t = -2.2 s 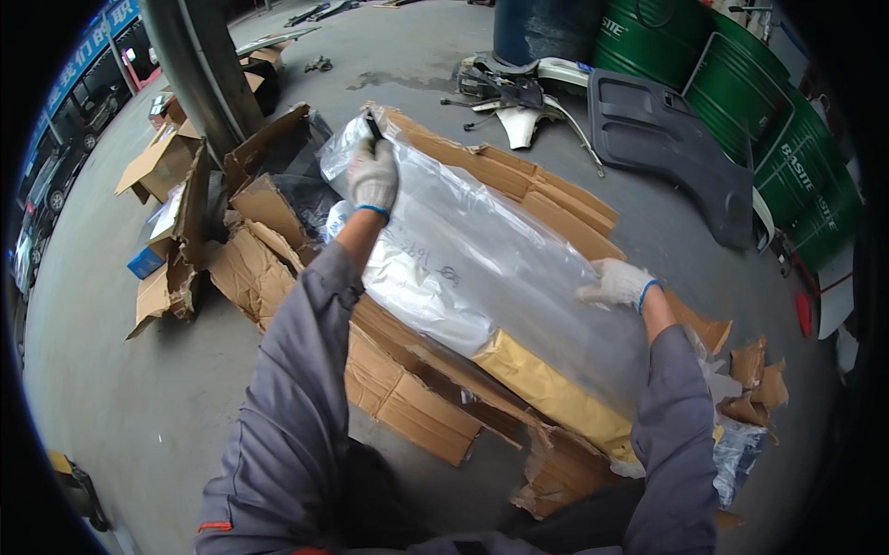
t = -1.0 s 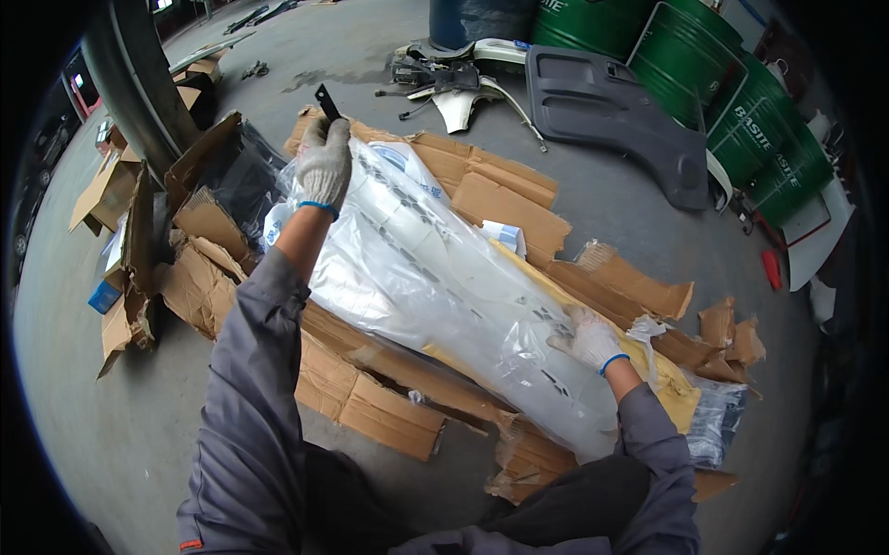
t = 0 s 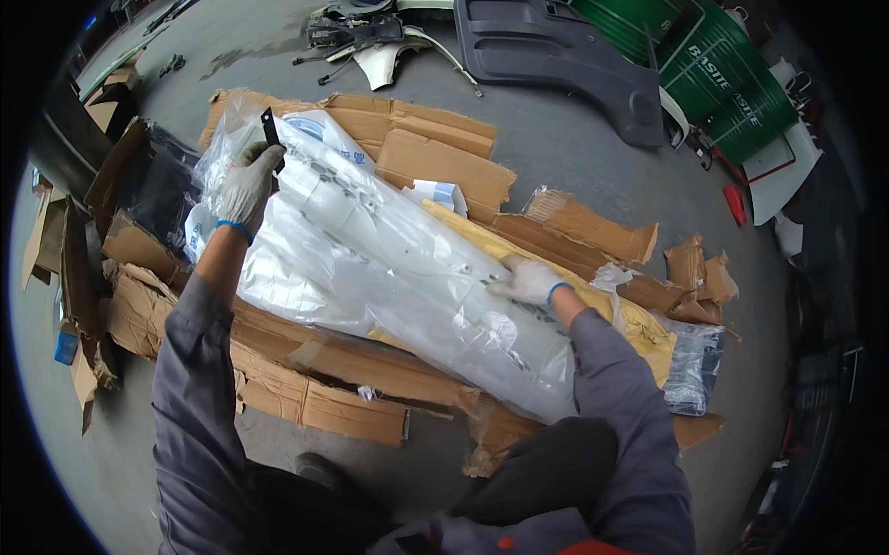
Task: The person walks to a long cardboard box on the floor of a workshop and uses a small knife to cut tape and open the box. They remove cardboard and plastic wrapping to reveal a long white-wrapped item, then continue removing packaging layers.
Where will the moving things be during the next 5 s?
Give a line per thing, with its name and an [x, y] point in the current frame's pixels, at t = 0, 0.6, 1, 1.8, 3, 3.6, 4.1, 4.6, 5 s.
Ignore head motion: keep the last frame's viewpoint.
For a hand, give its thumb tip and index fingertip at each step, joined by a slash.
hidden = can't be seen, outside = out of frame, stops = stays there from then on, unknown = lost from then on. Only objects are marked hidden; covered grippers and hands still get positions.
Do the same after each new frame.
small black knife: [271, 130] [416, 310] [547, 449] [511, 359] hidden [503, 440] [479, 399] [486, 419] hidden
long panel in clear plastic: [403, 264] [420, 221] [408, 321] [443, 338] [507, 270] [675, 398] [603, 468] [627, 471] [653, 406]
left hand: [278, 146]/[281, 148] [529, 461]/[536, 441] [517, 463]/[522, 450] [500, 382]/[498, 381] [487, 494]/[490, 489] [487, 446]/[485, 435] [470, 426]/[467, 428] [474, 442]/[469, 436] [460, 491]/[470, 473]
right hand: [492, 286]/[510, 259] [590, 304]/[598, 281] [500, 428]/[503, 409] [594, 402]/[614, 401] [601, 323]/[610, 311] [671, 475]/[666, 481] [620, 492]/[608, 492] [612, 463]/[602, 465] [684, 413]/[684, 412]

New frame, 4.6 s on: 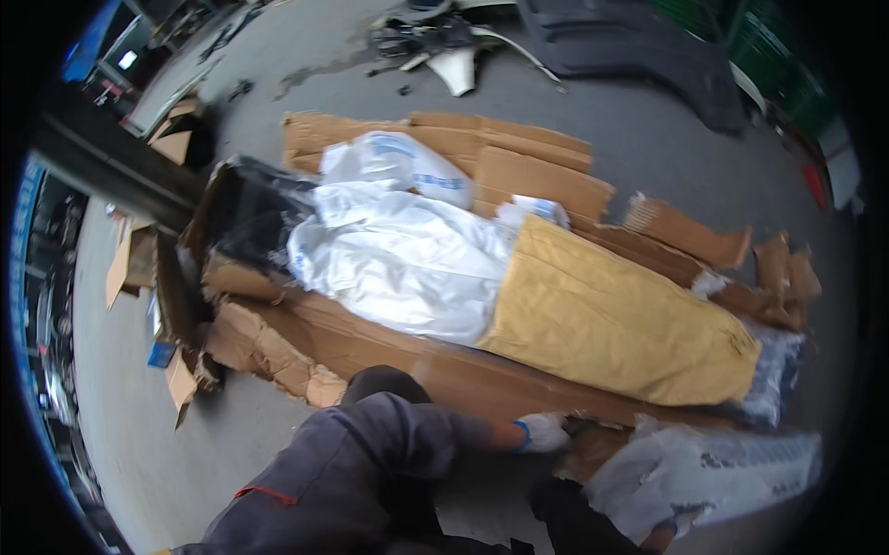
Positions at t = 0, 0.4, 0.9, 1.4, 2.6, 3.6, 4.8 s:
small black knife: [578, 423] hidden hidden hidden [431, 253] [690, 275] [562, 297]
long panel in clear plastic: [702, 475] [734, 408] [321, 245] [161, 337] [209, 354] stops
long yellow package: [611, 319] [611, 319] [611, 319] hidden hidden [560, 310] [613, 183]
large white plastic-wrapped package: [403, 261] [403, 261] [403, 261] [403, 261] [403, 261] [403, 261] [434, 273]
left hand: [565, 446]/[561, 439] [547, 490]/[559, 472] [566, 488]/[580, 472] [541, 456]/[554, 439] [434, 273]/[441, 275] [367, 261]/[378, 234] [451, 330]/[463, 308]
right hand: [689, 466]/[680, 467] [759, 419]/[759, 418] [572, 272]/[569, 257] [204, 270]/[218, 246] [440, 261]/[445, 266] [683, 283]/[672, 286] [567, 307]/[566, 318]

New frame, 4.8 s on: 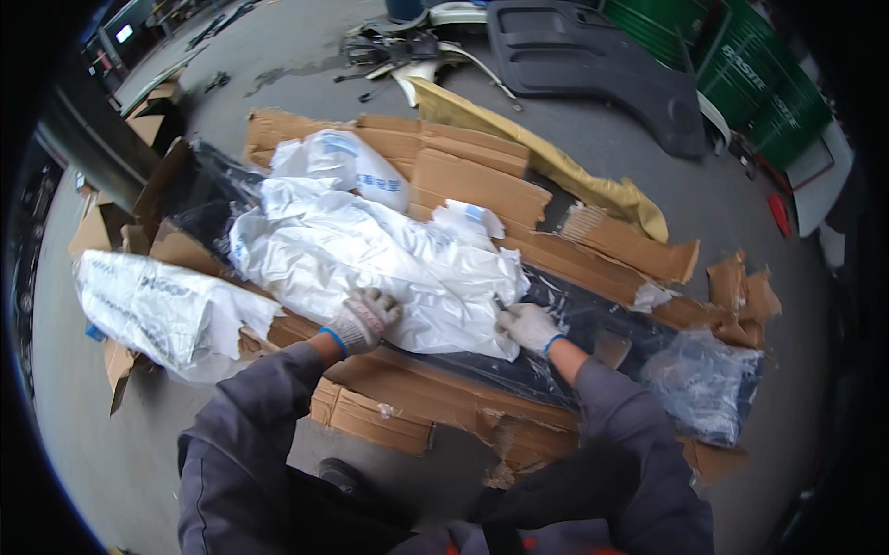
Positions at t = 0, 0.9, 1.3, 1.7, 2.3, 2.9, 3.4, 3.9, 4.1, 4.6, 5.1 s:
small black knife: [500, 305] [466, 129] [478, 216] hidden hidden hidden [404, 319] [347, 448] [355, 451] [388, 421] [394, 419]
large white plastic-wrapped package: [375, 271] [202, 159] [179, 218] [361, 316] [360, 317] [371, 337] [380, 340] [355, 351] [374, 340] [360, 343] [359, 354]
small white package with blue print: [347, 166] [347, 166] [347, 166] [347, 166] [347, 166] [346, 187] [358, 192] [345, 193] [340, 184] [353, 185] [360, 182]
left hand: [385, 327]/[398, 306] [181, 199]/[186, 190] [158, 248]/[168, 230] [384, 349]/[373, 340] [248, 221]/[255, 235] [309, 223]/[295, 225] [286, 198]/[291, 198] [283, 208]/[266, 206] [268, 192]/[234, 196] [332, 201]/[328, 215] [357, 221]/[356, 223]
right hand: [504, 316]/[504, 327] [453, 152]/[459, 171] [475, 230]/[482, 245] [381, 285]/[383, 281] [373, 332]/[385, 330] [368, 405]/[369, 397] [413, 333]/[419, 340] [362, 451]/[367, 439] [368, 452]/[375, 441] [396, 424]/[407, 415] [403, 424]/[412, 412]

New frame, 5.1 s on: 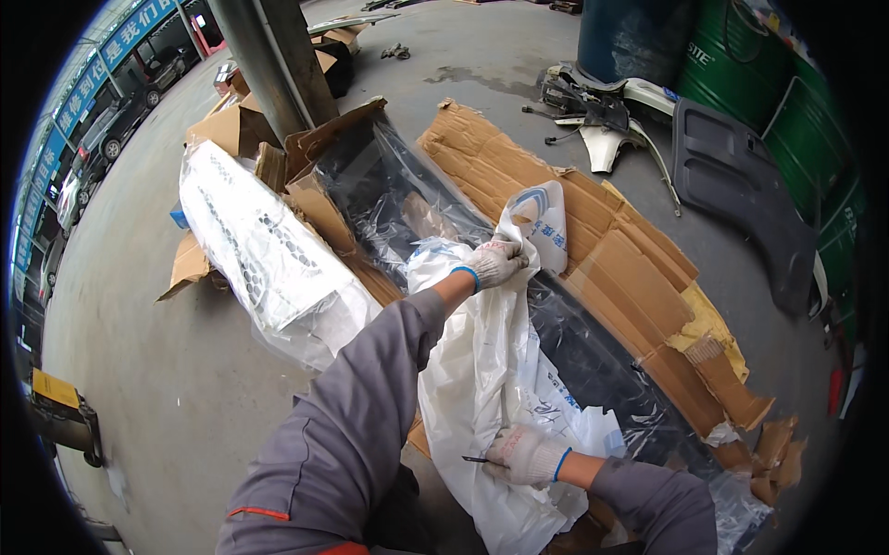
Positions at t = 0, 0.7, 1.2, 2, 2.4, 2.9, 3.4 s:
small black knife: [478, 459] [482, 458] [494, 388] [508, 277] [458, 258] hidden hidden
small white package with blue print: [536, 226] [528, 231] [526, 232] [507, 223] [498, 220] [518, 255] [503, 253]
left hand: [525, 264]/[520, 264] [495, 280]/[489, 268] [464, 278]/[466, 269] [469, 287]/[456, 287] [464, 283]/[452, 292] [466, 293]/[451, 298] [467, 311]/[454, 306]
right hand: [486, 468]/[496, 460] [490, 468]/[498, 462] [563, 391]/[562, 408] [516, 286]/[521, 286] [471, 271]/[476, 264] [521, 282]/[521, 279] [512, 300]/[512, 298]

